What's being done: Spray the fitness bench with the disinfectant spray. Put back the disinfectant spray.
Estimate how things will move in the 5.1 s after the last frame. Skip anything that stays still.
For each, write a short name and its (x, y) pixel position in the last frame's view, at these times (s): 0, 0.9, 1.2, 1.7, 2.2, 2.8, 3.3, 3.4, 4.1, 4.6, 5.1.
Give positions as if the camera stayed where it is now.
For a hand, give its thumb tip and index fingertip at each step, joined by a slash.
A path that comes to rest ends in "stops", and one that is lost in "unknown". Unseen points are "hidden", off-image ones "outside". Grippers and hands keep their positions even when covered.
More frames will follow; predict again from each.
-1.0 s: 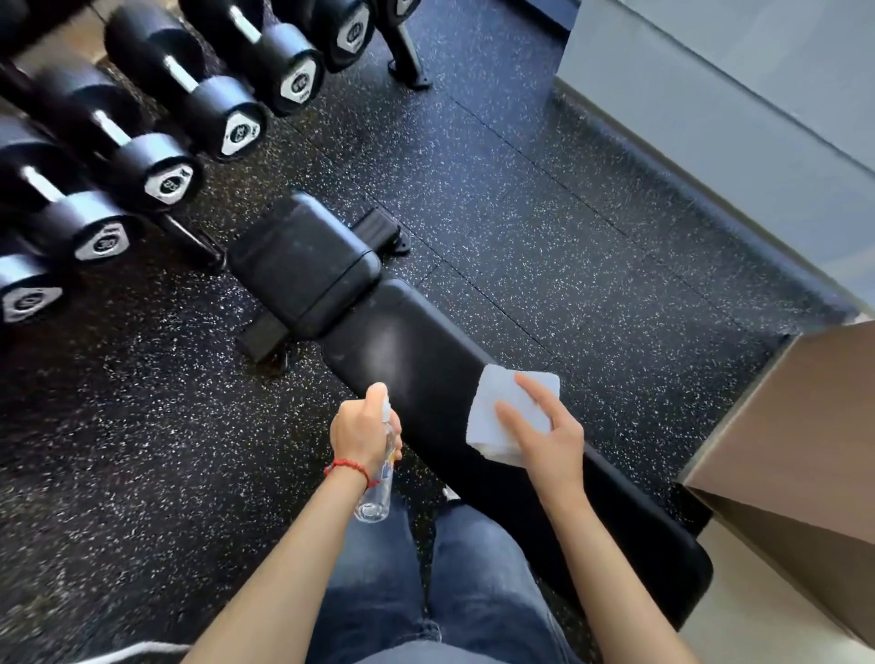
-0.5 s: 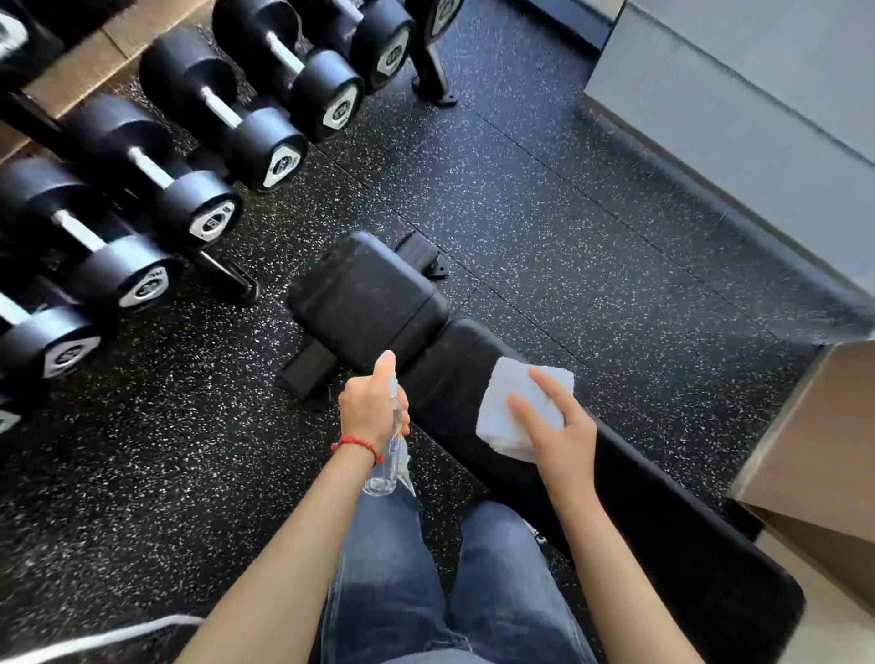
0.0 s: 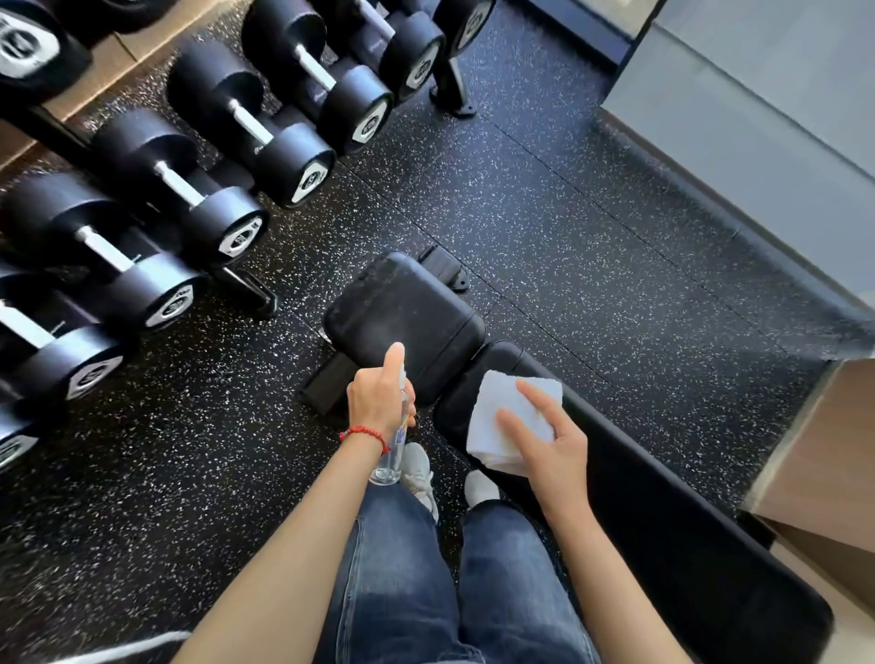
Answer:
small clear spray bottle: (394, 431) (303, 581) outside outside outside outside outside outside hidden hidden hidden
folded white cloth: (511, 420) (378, 440) (229, 564) outside outside outside outside outside outside hidden hidden
left hand: (402, 344)/(415, 399) (240, 511)/(302, 532) outside outside outside outside outside outside unknown
right hand: (498, 413)/(513, 388) (363, 443)/(351, 412) (211, 574)/(190, 545) outside outside outside outside outside unknown

